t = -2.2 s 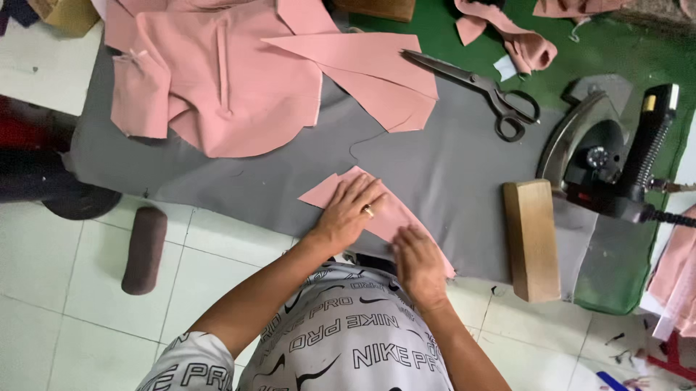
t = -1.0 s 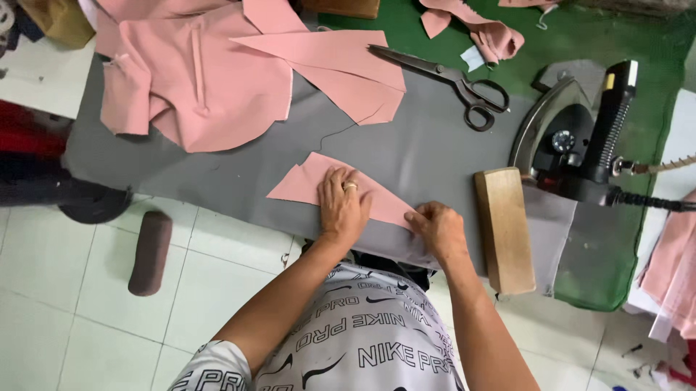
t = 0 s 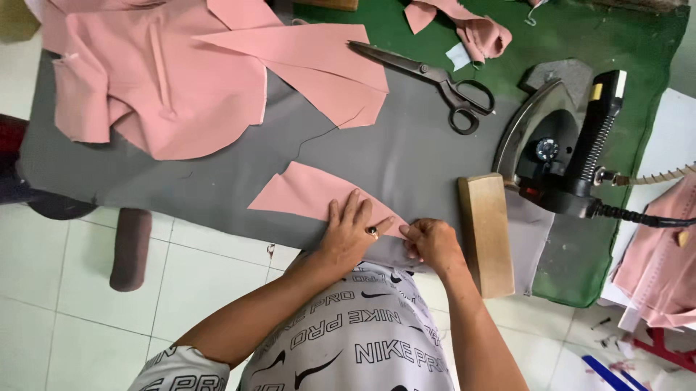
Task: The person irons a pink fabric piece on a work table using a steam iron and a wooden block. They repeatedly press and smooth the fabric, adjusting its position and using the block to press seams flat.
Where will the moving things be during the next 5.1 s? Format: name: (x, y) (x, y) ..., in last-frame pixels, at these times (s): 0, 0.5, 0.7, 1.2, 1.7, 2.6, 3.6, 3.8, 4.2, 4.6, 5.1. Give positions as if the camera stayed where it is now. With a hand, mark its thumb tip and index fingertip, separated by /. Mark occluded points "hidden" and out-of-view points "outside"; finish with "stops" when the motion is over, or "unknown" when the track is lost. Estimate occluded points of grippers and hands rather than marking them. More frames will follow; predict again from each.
wooden pressing block: (486, 235) (463, 209) (430, 150) (435, 125) stops
black and steel steam iron: (563, 150) (563, 150) (563, 150) (563, 150) (563, 150) (471, 261) (386, 214) (377, 209) (360, 199) (352, 196) (333, 191)
left hand: (380, 228)/(388, 217) (376, 217)/(384, 209) (375, 225)/(385, 215) (377, 227)/(384, 218) (406, 228)/(384, 216) (402, 222)/(377, 205) (318, 192)/(315, 173) (316, 191)/(312, 170) (304, 185)/(308, 173) (296, 203)/(296, 197) (393, 253)/(390, 242)
right hand: (403, 229)/(404, 240) (444, 233)/(477, 203) (419, 175)/(434, 137) (411, 268)/(407, 228) (574, 138)/(640, 98) (447, 285)/(468, 265) (360, 222)/(392, 212) (348, 213)/(380, 205) (331, 201)/(366, 196) (325, 197)/(358, 190) (306, 197)/(335, 180)

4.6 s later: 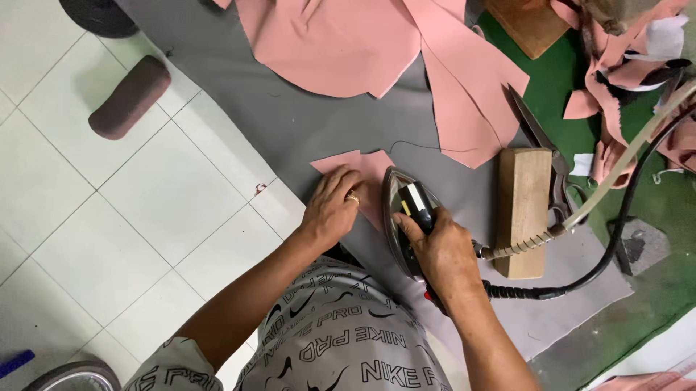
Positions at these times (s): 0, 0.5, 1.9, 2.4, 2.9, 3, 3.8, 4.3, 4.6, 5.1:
wooden pressing block: (523, 213) (523, 213) (523, 213) (523, 213) (523, 213) (523, 213) (523, 213) (519, 214) (481, 198) (451, 188)
black and steel steam iron: (421, 228) (409, 213) (416, 228) (425, 244) (451, 287) (448, 285) (404, 240) (409, 278) (412, 275) (438, 290)
left hand: (357, 194)/(361, 188) (414, 297)/(416, 284) (443, 312)/(443, 305) (436, 331)/(441, 324) (390, 245)/(391, 237) (396, 215)/(402, 209) (462, 163)/(460, 157) (499, 243)/(552, 253) (467, 234)/(517, 238) (442, 202)/(480, 177)
right hand: (400, 215)/(429, 226) (385, 204)/(416, 203) (380, 221)/(414, 216) (394, 231)/(421, 230) (425, 281)/(446, 278) (421, 279)/(444, 279) (378, 213)/(394, 239) (376, 264)/(402, 281) (380, 254)/(403, 274) (418, 272)/(429, 288)

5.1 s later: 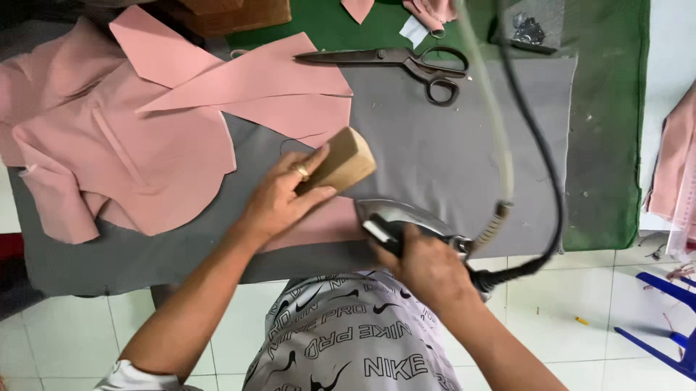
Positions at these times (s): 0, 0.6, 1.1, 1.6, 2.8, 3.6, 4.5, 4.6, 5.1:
wooden pressing block: (326, 174) (348, 214) (371, 215) (388, 217) (381, 217) (358, 230) (399, 148) (395, 159) (370, 221)
black and steel steam iron: (411, 239) (456, 262) (477, 265) (530, 222) (539, 109) stops
left hand: (329, 191)/(329, 148) (364, 240)/(393, 227) (389, 239)/(418, 227) (415, 252)/(443, 212) (312, 215)/(314, 192) (290, 214)/(282, 177) (324, 224)/(320, 198) (318, 222)/(319, 197) (257, 207)/(242, 188)
right hand: (376, 249)/(405, 245) (436, 256)/(460, 267) (456, 259)/(483, 282) (540, 195)/(529, 222) (357, 234)/(361, 200) (340, 251)/(332, 225) (378, 169)/(379, 132) (376, 181)/(376, 151) (356, 243)/(347, 222)

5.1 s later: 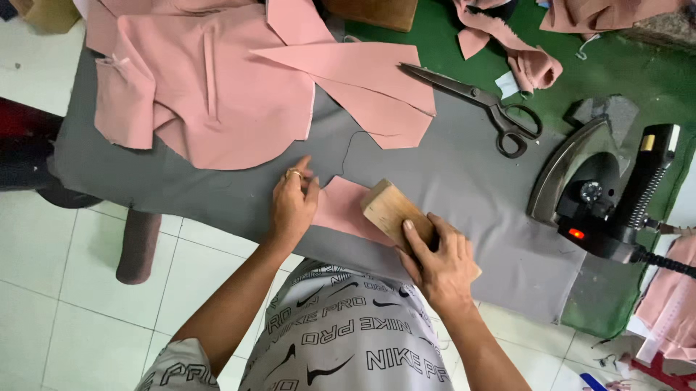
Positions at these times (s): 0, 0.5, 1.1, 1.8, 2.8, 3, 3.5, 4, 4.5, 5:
small tapered pink fabric piece: (353, 212) (376, 220) (394, 143) (351, 190) (336, 187) stops
wooden pressing block: (420, 231) (477, 163) (492, 162) stops
left hand: (314, 181)/(309, 159) (346, 199)/(339, 189) (356, 232)/(357, 172) (284, 211)/(277, 196) (382, 220)/(390, 200) (379, 213)/(387, 199) (372, 209)/(384, 204) (375, 214)/(385, 205) (373, 212)/(382, 200) (379, 210)/(377, 211)
right hand: (402, 246)/(405, 224) (442, 175)/(452, 149) (421, 171)/(428, 173) (427, 222)/(428, 221) (397, 237)/(402, 236) (417, 231)/(417, 237) (429, 245)/(427, 247) (383, 225)/(390, 205) (389, 228)/(388, 204) (380, 230)/(389, 207)

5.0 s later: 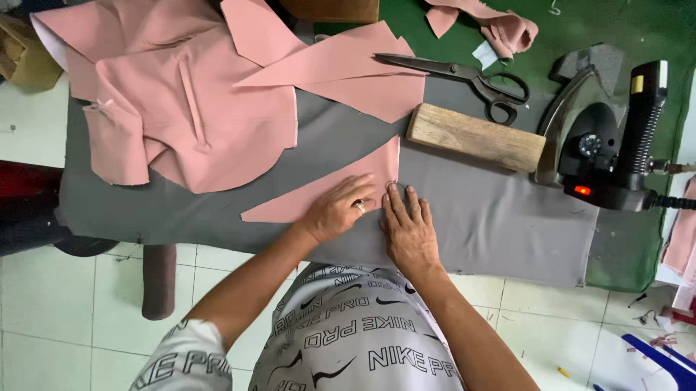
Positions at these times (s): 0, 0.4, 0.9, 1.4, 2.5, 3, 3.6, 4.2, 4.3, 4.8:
black and steel steam iron: (604, 141) (604, 141) (604, 141) (604, 141) (604, 141) (604, 141) (615, 199) (405, 224) (404, 221) (404, 181)
left hand: (374, 202)/(374, 204) (373, 202)/(384, 196) (377, 198)/(384, 191) (371, 195)/(388, 180) (372, 197)/(391, 180) (375, 195)/(393, 183) (366, 194)/(384, 180) (357, 194)/(372, 156) (356, 192)/(369, 153) (330, 202)/(319, 167)
right hand: (381, 222)/(385, 198) (432, 239)/(478, 227) (415, 165)/(415, 161) (386, 152)/(403, 137) (405, 189)/(399, 188) (546, 140)/(550, 116) (669, 141)/(654, 198) (389, 187)/(415, 202) (384, 182)/(411, 197) (369, 160)/(401, 155)

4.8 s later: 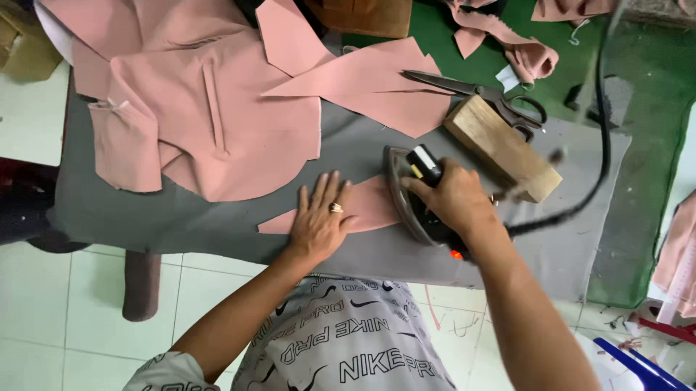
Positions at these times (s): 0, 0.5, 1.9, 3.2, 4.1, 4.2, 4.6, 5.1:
black and steel steam iron: (435, 201) (418, 179) (410, 198) (396, 205) (420, 214) (420, 214) (404, 224) (401, 232)
left hand: (355, 216)/(348, 182) (389, 248)/(388, 241) (332, 247)/(317, 213) (404, 239)/(383, 250) (358, 251)/(338, 209) (355, 252)/(333, 208) (321, 248)/(298, 208) (300, 254)/(277, 215)
right hand: (407, 181)/(434, 176) (388, 199)/(395, 184) (395, 231)/(403, 209) (352, 240)/(380, 219) (395, 254)/(416, 225) (390, 252)/(412, 226) (376, 261)/(399, 238) (369, 271)/(396, 249)

